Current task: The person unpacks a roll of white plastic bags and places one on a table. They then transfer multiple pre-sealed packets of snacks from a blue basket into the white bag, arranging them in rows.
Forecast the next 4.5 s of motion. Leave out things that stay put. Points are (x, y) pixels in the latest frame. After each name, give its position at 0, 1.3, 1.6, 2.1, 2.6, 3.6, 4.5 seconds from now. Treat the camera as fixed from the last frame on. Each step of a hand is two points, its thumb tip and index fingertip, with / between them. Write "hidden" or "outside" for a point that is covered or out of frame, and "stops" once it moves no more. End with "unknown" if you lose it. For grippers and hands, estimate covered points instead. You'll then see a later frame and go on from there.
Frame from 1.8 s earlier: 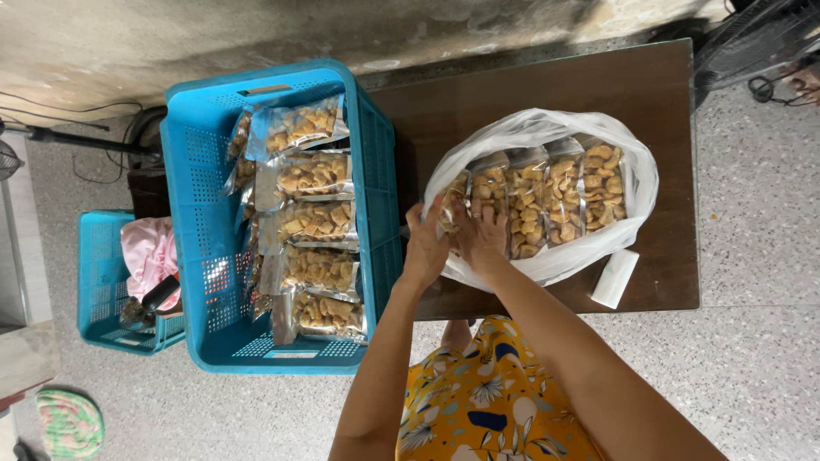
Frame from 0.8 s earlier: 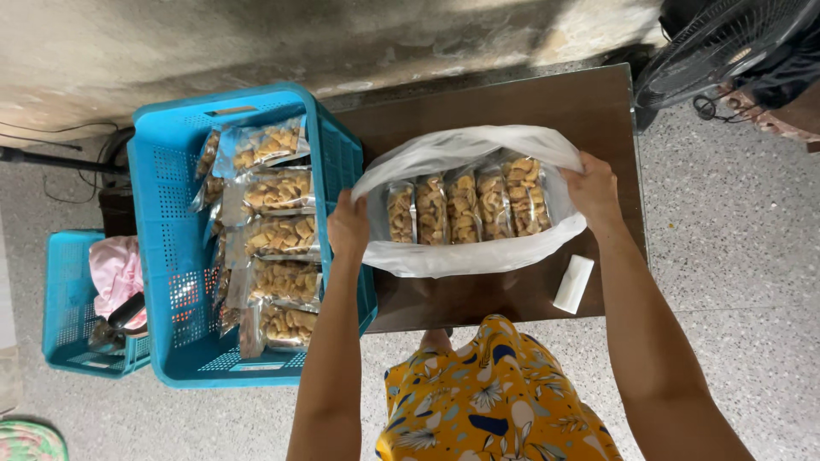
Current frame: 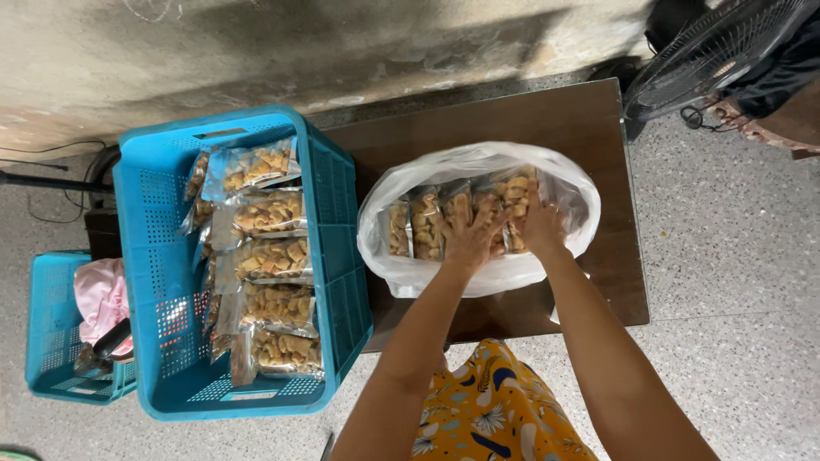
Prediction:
clear snack packet: (255, 168) (255, 168) (255, 168) (263, 168) (203, 175) (527, 259) (621, 206)
left hand: (502, 251)/(507, 207) (467, 250)/(437, 209) (375, 210)/(382, 200) (282, 176)/(295, 181) (230, 214)/(233, 216) (447, 229)/(442, 212) (494, 185)/(506, 178)
right hand: (515, 220)/(535, 176) (480, 251)/(500, 204) (463, 252)/(475, 213) (450, 250)/(455, 228) (432, 256)/(430, 241) (546, 244)/(548, 217) (578, 227)/(655, 220)

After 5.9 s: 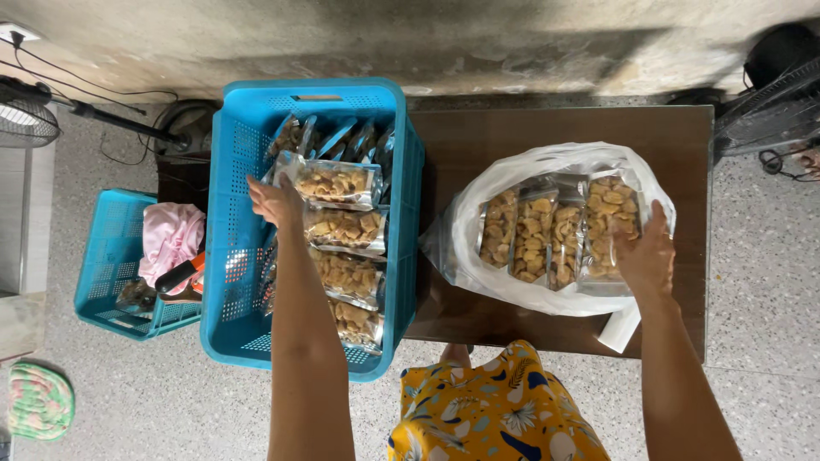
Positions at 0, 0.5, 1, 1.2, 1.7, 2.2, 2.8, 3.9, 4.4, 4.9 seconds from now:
white plastic bag: (557, 230) (557, 230) (557, 230) (557, 230) (571, 226) (578, 234) (578, 234) (578, 234) (578, 234) (572, 241)
clear snack packet: (610, 228) (634, 231) (716, 262) (716, 262) (716, 262) (695, 224) (663, 237) (674, 262) stops
clear snack packet: (329, 183) (346, 167) (512, 198) (652, 214) (583, 243) (588, 232) (575, 232) (608, 233) stops
clear snack packet: (341, 228) (341, 228) (341, 228) (341, 228) (341, 228) (341, 228) (341, 228) (338, 207) (559, 213) (546, 237)
left hand: (284, 173)/(246, 174) (287, 176)/(285, 178) (394, 233)/(403, 233) (544, 244)/(537, 231) (551, 317)/(575, 309) (604, 268)/(587, 215) (594, 268)/(589, 214) (284, 214)/(286, 217) (472, 233)/(463, 215) (519, 306)/(533, 306)
right hand: (615, 230)/(660, 203) (629, 239)/(654, 220) (571, 262)/(545, 243) (679, 240)/(695, 228) (569, 224)/(615, 201) (638, 254)/(658, 235) (626, 271)/(643, 252) (498, 280)/(488, 261) (615, 255)/(613, 246) (547, 222)/(586, 203)

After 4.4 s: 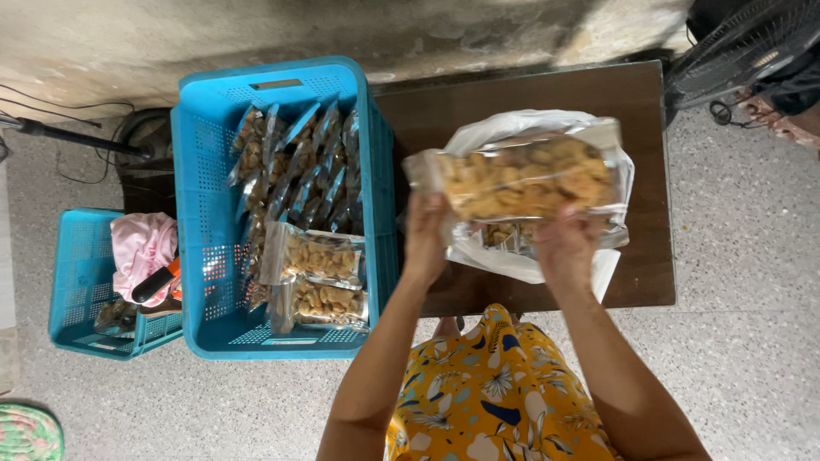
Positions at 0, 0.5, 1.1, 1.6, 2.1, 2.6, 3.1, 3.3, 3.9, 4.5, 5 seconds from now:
white plastic bag: (538, 199) (534, 203) (539, 195) (539, 195) (539, 195) (542, 201) (556, 209) (549, 208) (549, 208) (549, 208) (540, 204)
clear snack packet: (519, 177) (519, 207) (525, 203) stops
clear snack packet: (315, 257) (315, 257) (320, 262) (291, 244) (556, 187) (532, 210) (498, 218) (493, 222) (481, 201) stops
clear snack packet: (323, 303) (323, 303) (323, 303) (323, 303) (323, 303) (323, 303) (323, 303) (323, 303) (331, 304) (468, 206) (567, 199)
left hand: (435, 202)/(426, 188) (491, 271)/(504, 269) (277, 240)/(261, 241) (239, 262)/(242, 256) (457, 193)/(449, 183) (459, 198)/(460, 176) (461, 209)/(467, 164) (458, 215)/(462, 182) (298, 291)/(295, 289) (367, 213)/(380, 214) (452, 198)/(452, 165)
right hand: (567, 204)/(566, 197) (508, 186)/(543, 164) (504, 194)/(532, 163) (527, 202)/(542, 178) (618, 212)/(596, 181) (513, 188)/(559, 153) (481, 194)/(514, 159) (478, 187)/(511, 160) (518, 202)/(524, 188) (567, 249)/(548, 185) (585, 198)/(611, 168)

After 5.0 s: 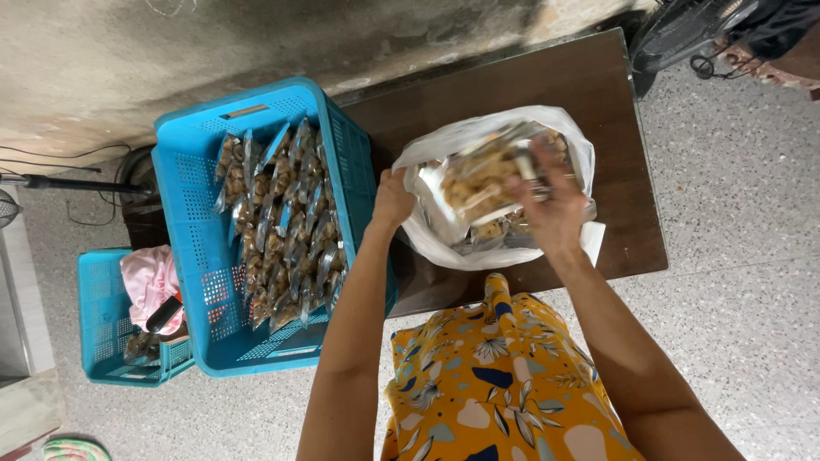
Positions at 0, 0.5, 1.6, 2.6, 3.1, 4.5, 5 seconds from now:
white plastic bag: (496, 188) (507, 182) (473, 197) (478, 186) (480, 186) (490, 187) (487, 191)
clear snack packet: (487, 179) (445, 182) (406, 201) stops
left hand: (411, 194)/(408, 162) (420, 193)/(415, 151) (352, 165)/(346, 165) (546, 222)/(544, 173) (491, 203)/(457, 160) (404, 188)/(357, 156) (384, 206)/(377, 204)
right hand: (513, 175)/(534, 144) (413, 195)/(434, 147) (589, 168)/(593, 156) (581, 160)/(591, 153) (572, 155)/(590, 148) (468, 218)/(483, 169) (423, 245)/(415, 202)

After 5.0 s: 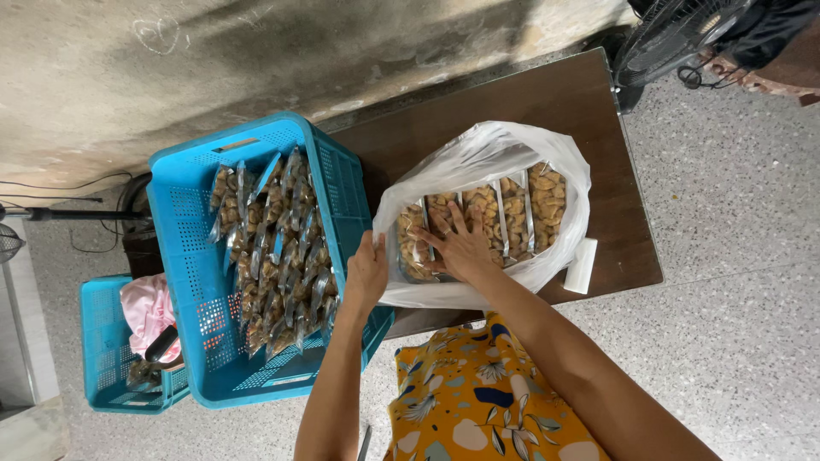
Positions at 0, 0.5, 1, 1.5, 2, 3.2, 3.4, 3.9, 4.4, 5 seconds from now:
white plastic bag: (483, 218) (488, 228) (488, 225) (479, 227) (475, 228) (472, 232) (467, 233) (486, 228) stops
clear snack packet: hidden hidden hidden hidden hidden hidden hidden (323, 280) (316, 302) (450, 239)
left hand: (382, 236)/(376, 234) (393, 200)/(382, 201) (340, 196)/(353, 204) (364, 207)/(368, 218) (349, 212)/(361, 226) (363, 216)/(363, 222) (356, 219)/(371, 224) (323, 260)/(316, 256) (304, 289)/(307, 289) (407, 176)/(418, 180)
right hand: (422, 271)/(413, 229) (581, 191)/(598, 183) (641, 180)/(625, 189) (591, 179)/(577, 194) (600, 169)/(596, 194) (566, 195)/(574, 183) (579, 182)/(566, 194) (477, 258)/(483, 238) (478, 269)/(481, 247) (465, 310)/(475, 202)

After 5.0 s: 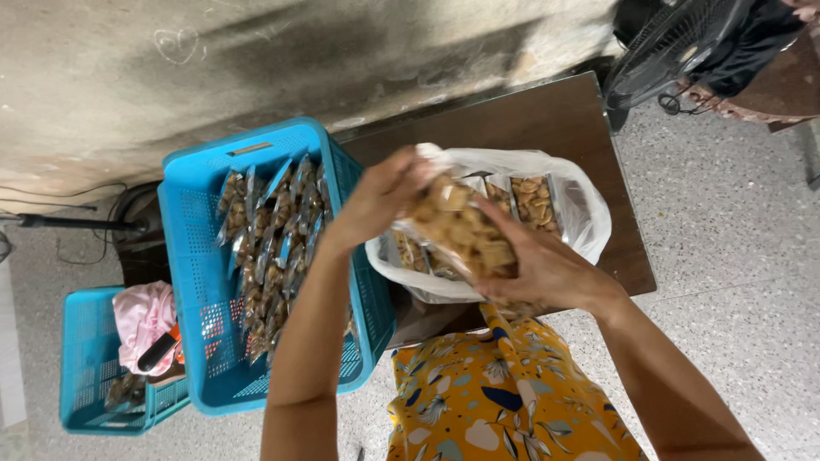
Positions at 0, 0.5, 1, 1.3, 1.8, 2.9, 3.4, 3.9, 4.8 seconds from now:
white plastic bag: (489, 224) (489, 232) (497, 220) (496, 212) (496, 212) (496, 212) (513, 215) stops
clear snack packet: (461, 230) (521, 249) (538, 208) (531, 203) (543, 196) hidden (569, 184) stops
clear snack packet: hidden hidden hidden hidden (321, 278) (530, 215) (525, 197) (519, 199) (519, 205)
left hand: (423, 168)/(432, 174) (469, 187)/(479, 174) (471, 159)/(499, 145) (442, 168)/(458, 151) (337, 269)/(320, 260) (472, 186)/(452, 169) (515, 302)/(535, 291) (433, 278)/(445, 267) (276, 322)/(285, 318)
right hand: (477, 296)/(484, 196) (532, 249)/(528, 213) (529, 235)/(544, 185) (517, 231)/(543, 181) (538, 235)/(554, 192) (531, 268)/(535, 219) (522, 242)/(536, 201) (519, 241)/(536, 202) (444, 265)/(442, 231)

